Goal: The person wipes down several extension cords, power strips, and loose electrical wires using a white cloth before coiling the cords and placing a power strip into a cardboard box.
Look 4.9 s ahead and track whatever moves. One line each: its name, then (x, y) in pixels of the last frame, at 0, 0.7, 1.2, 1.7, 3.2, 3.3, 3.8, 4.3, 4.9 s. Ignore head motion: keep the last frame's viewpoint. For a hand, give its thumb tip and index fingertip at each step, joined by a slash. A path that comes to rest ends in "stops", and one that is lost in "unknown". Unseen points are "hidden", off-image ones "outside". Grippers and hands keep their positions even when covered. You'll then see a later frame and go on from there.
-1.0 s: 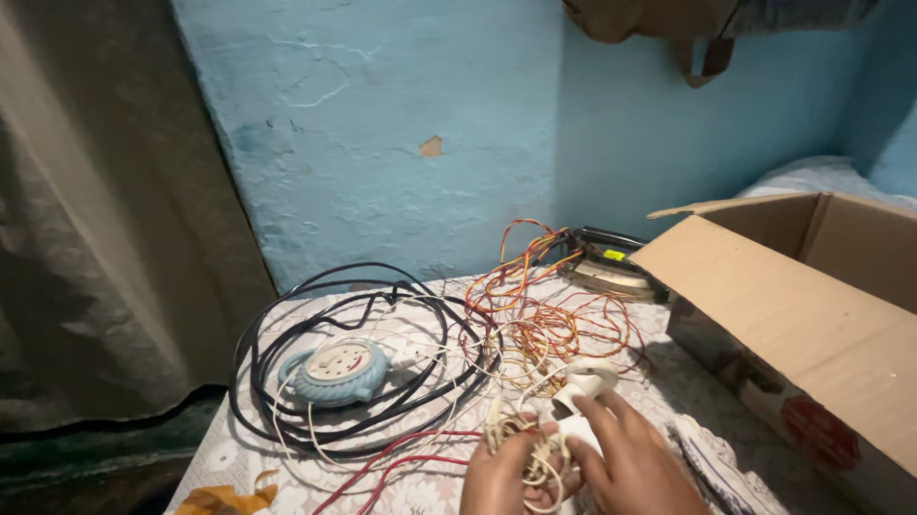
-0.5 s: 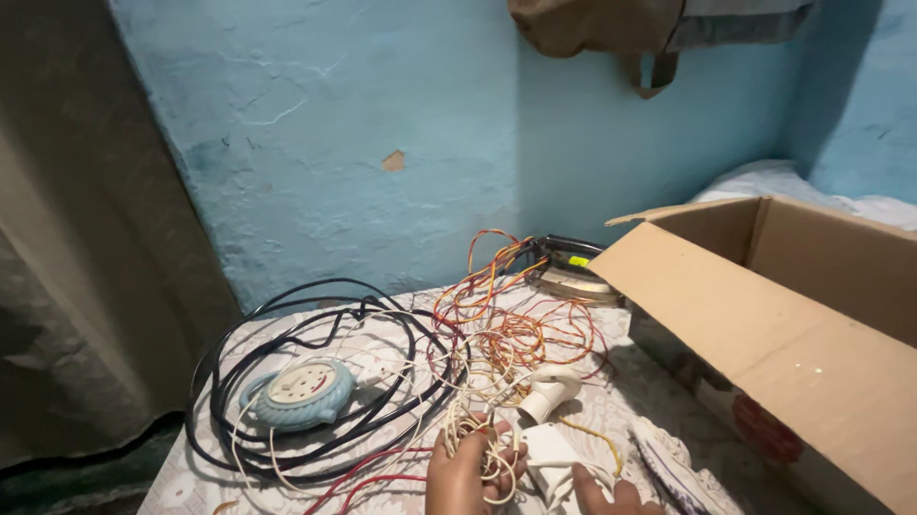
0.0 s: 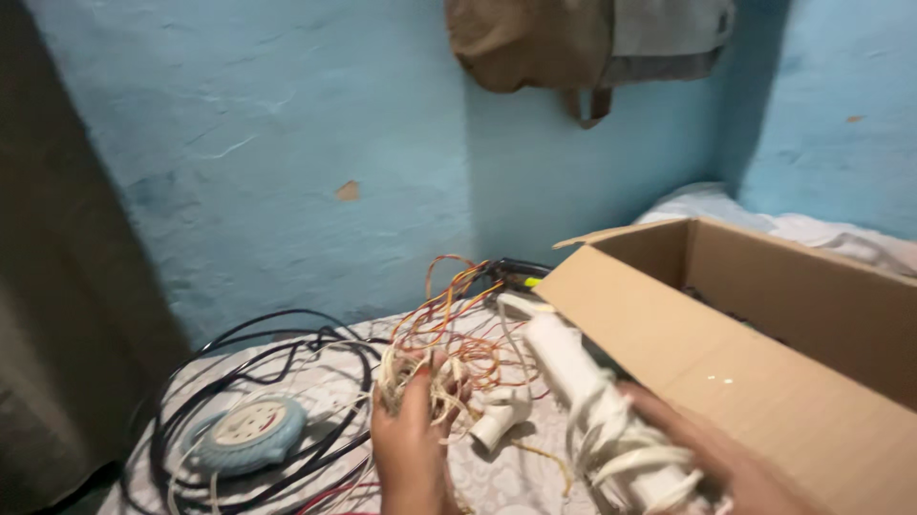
white power strip with cord: (602, 415) (848, 285) (844, 302) (813, 218) (369, 376) (374, 371) (378, 412) (332, 415) (381, 443)
bundle of thin cream wire: (420, 383) (765, 285) (784, 289) (523, 369) outside stops
left hand: (428, 375)/(430, 357) (761, 287)/(744, 288) (782, 296)/(759, 297) (530, 376)/(519, 391) (368, 363)/(393, 351) (343, 370)/(368, 356) (343, 411)/(371, 392) (339, 411)/(348, 406) (333, 418)/(360, 415)
right hand: (656, 506)/(635, 401) (860, 296)/(845, 266) (848, 318)/(837, 285) (831, 261)/(824, 195) (453, 389)/(386, 300) (478, 317)/(447, 247) (452, 427)/(444, 423) (366, 428)/(362, 408) (477, 464)/(472, 461)

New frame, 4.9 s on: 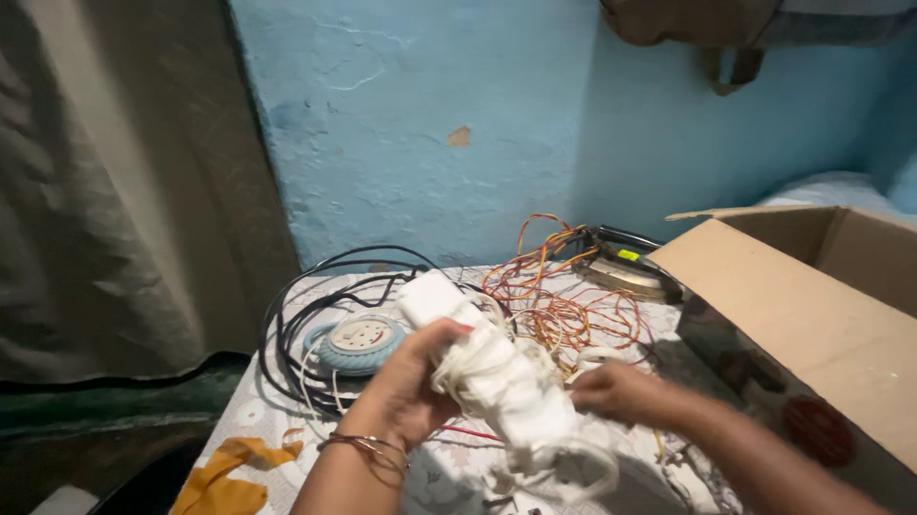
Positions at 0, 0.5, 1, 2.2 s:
white power strip with cord: (487, 366) (458, 342) (509, 372) (477, 385)
left hand: (461, 331)/(480, 335) (463, 341)/(475, 347) (455, 335)/(481, 337) (446, 365)/(464, 360)
right hand: (568, 405)/(560, 403) (488, 374)/(482, 340) (503, 437)/(491, 413) (567, 384)/(553, 352)

